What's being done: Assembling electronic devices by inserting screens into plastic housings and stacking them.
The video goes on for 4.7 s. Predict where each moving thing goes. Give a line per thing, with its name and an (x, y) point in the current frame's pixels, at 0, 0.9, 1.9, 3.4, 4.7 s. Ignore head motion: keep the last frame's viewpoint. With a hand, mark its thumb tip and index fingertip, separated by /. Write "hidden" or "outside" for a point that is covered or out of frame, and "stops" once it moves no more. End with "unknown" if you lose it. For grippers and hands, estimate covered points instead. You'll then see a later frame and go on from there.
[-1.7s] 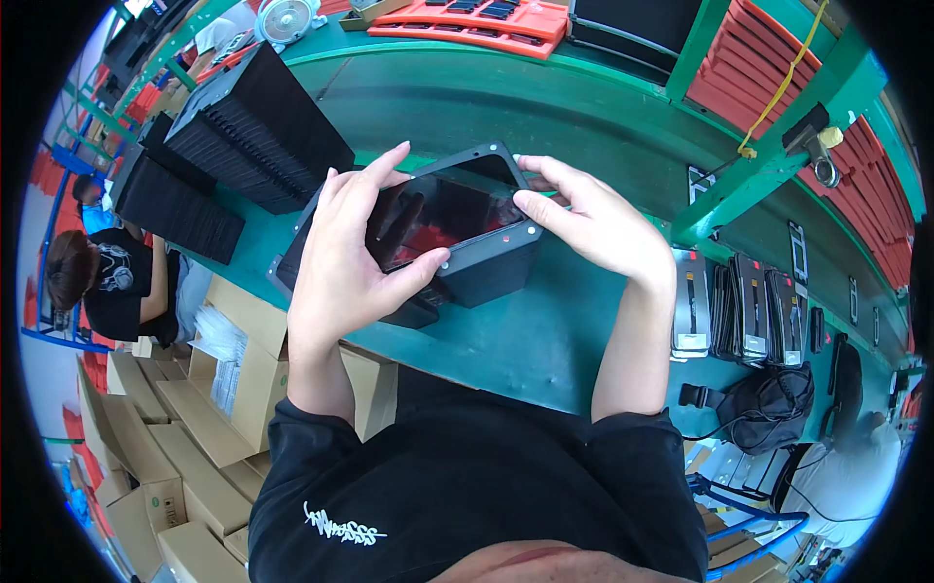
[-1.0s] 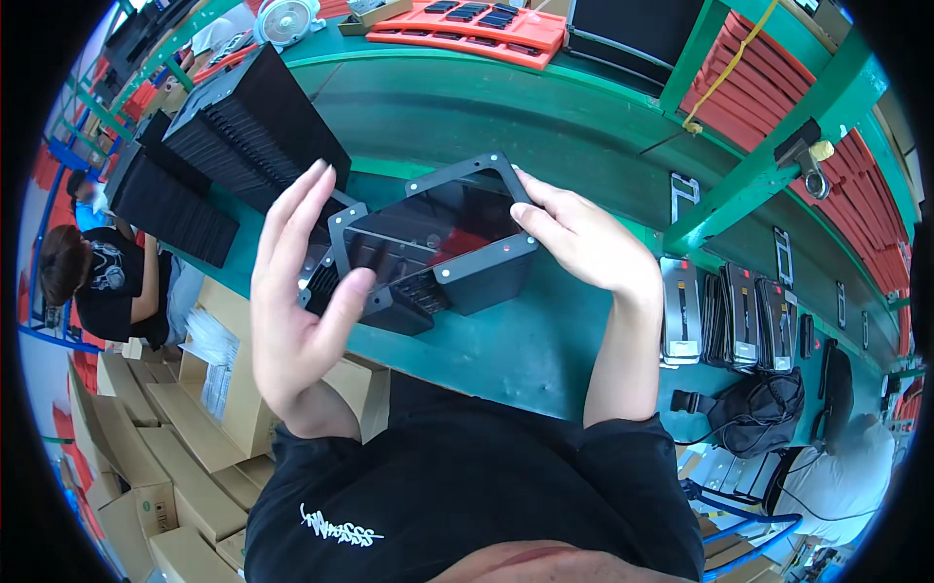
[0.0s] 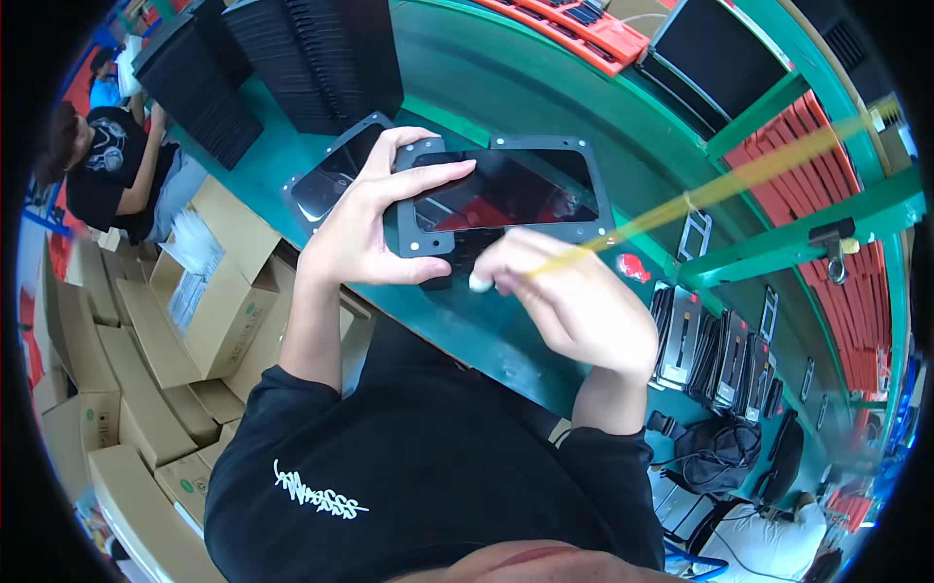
black plastic fixture tray: (501, 201) (401, 139) (348, 167) stops
black phone screen: (504, 189) (405, 129) (349, 167) stops
white phone housing frame: (695, 236) (695, 236) (636, 181) (506, 194) (499, 193)
black phone screen: (679, 337) (679, 337) (679, 337) (679, 337) (526, 334)
thin tool on yellow elastic cord: (514, 278) (733, 267) (775, 192) stops
left hand: (442, 276)/(467, 172) (361, 189)/(364, 131) (443, 267)/(413, 127) (454, 262)/(441, 157) (515, 390)/(537, 311)
right hand: (501, 288)/(488, 293) (752, 242)/(716, 211) (640, 184)/(647, 177) (565, 206)/(576, 198) (607, 318)/(593, 318)

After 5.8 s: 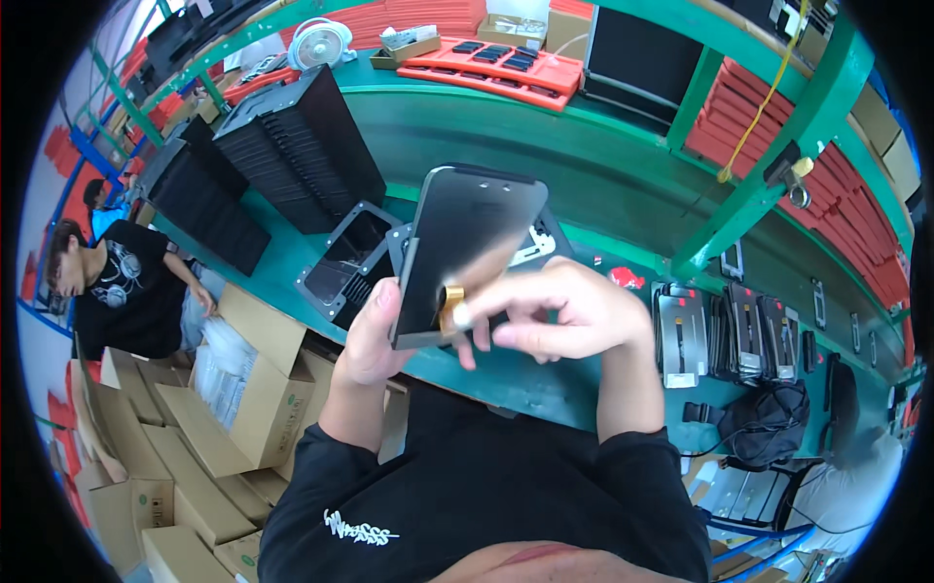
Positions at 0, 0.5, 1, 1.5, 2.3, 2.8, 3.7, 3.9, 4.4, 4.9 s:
black plastic fixture tray: (552, 242) (552, 242) (552, 242) (552, 242) (552, 242) (470, 251) (373, 227) (351, 248) (345, 253) (345, 253)
black phone screen: (464, 251) (468, 233) (484, 231) (478, 239) (476, 245) (478, 248) (376, 218) (350, 247) (343, 255) (343, 255)
white phone housing frame: (731, 259) (731, 259) (731, 259) (731, 259) (731, 259) (731, 259) (731, 259) (731, 259) (731, 259) (621, 198)
thin tool on yellow elastic cord: (715, 187) (715, 187) (715, 187) (715, 187) (715, 187) (553, 278) (611, 226) (625, 202) (678, 171) (701, 157)
left hand: (374, 284)/(476, 272) (453, 267)/(430, 184) (487, 264)/(467, 174) (472, 275)/(454, 182) (419, 291)/(421, 238) (445, 326)/(436, 232) (363, 269)/(338, 228) (345, 299)/(320, 259) (401, 314)/(377, 222) (442, 315)/(395, 212)
right hand: (510, 330)/(469, 301) (582, 192)/(570, 189) (542, 214)/(542, 201) (531, 226)/(536, 196) (619, 211)/(607, 191) (557, 295)/(533, 305) (627, 204)/(623, 159) (649, 181)/(626, 140) (602, 200)/(606, 189) (628, 203)/(643, 188)

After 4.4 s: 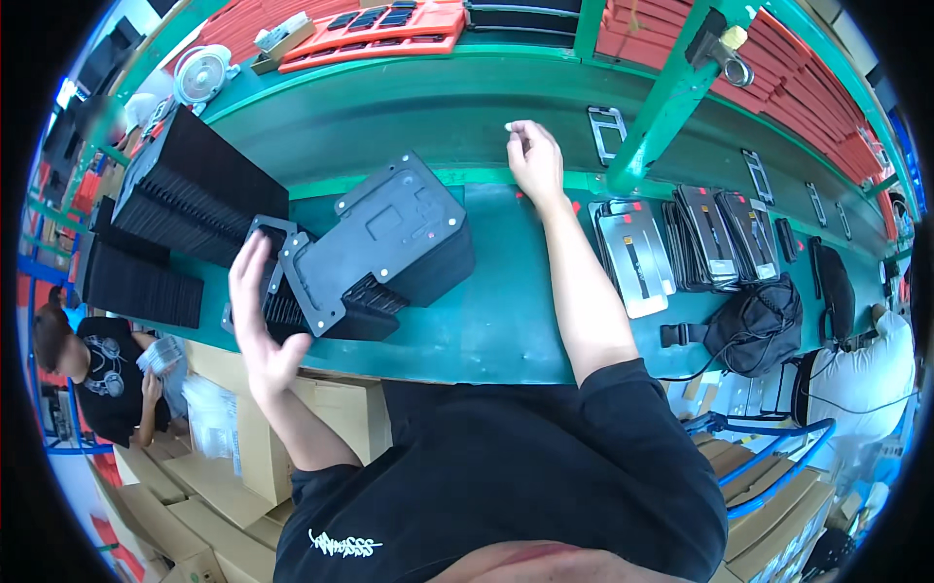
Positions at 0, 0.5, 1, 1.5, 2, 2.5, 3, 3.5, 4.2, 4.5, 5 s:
white phone housing frame: (607, 134) (523, 127) (511, 132) (321, 221) (321, 260) (359, 246) stops
black phone screen: (636, 262) (636, 262) (636, 262) (636, 262) (636, 262) (636, 257) (593, 256) (474, 322) (510, 368) (439, 330) (314, 264)
thin tool on yellow elastic cord: (587, 80) (618, 60) stops
left hand: (311, 331)/(264, 244) (354, 318)/(280, 225) (359, 318)/(274, 227) (367, 312)/(265, 226) (367, 315)/(335, 257) (353, 312)/(321, 261) (396, 367)/(294, 313) (478, 354)/(502, 335) (496, 396)/(519, 373) (400, 357)/(466, 321) (271, 347)/(321, 236)
right hand: (515, 132)/(517, 119) (547, 127)/(561, 107) (532, 139)/(550, 136) (415, 175)/(427, 156) (401, 222)/(413, 209) (624, 223)/(644, 205) (602, 238)/(601, 210) (502, 293)/(494, 283) (557, 197)/(565, 192) (530, 213)/(530, 213) (436, 348)/(394, 326)

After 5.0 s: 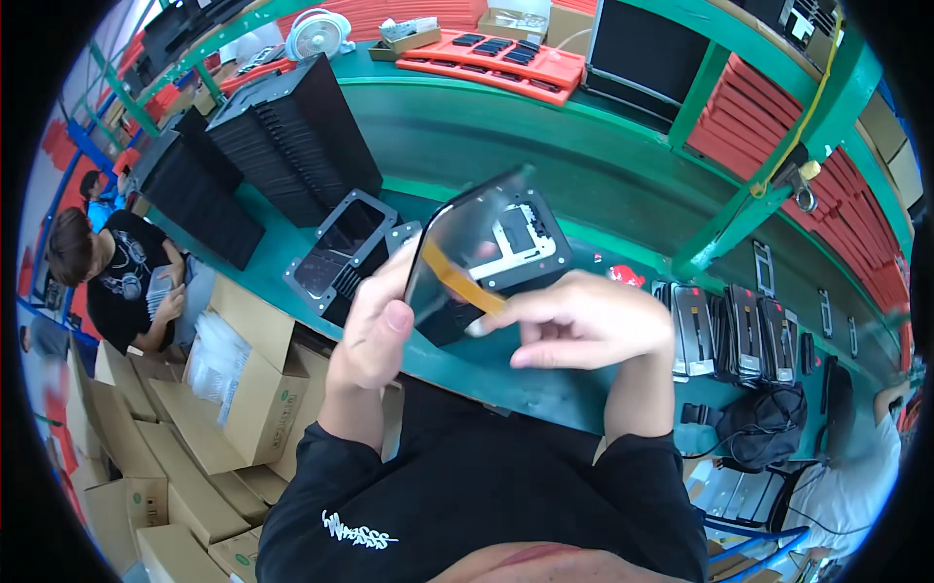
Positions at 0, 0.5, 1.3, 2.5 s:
black phone screen: (464, 248) (501, 224) (484, 240) (474, 245)
thin tool on yellow elastic cord: (747, 201) (747, 201) (747, 201) (655, 222)
left hand: (391, 306)/(455, 228) (489, 258)/(472, 179) (477, 273)/(463, 187) (443, 333)/(431, 234)
right hand: (520, 358)/(487, 329) (575, 191)/(571, 196) (535, 224)/(541, 210) (622, 219)/(608, 250)

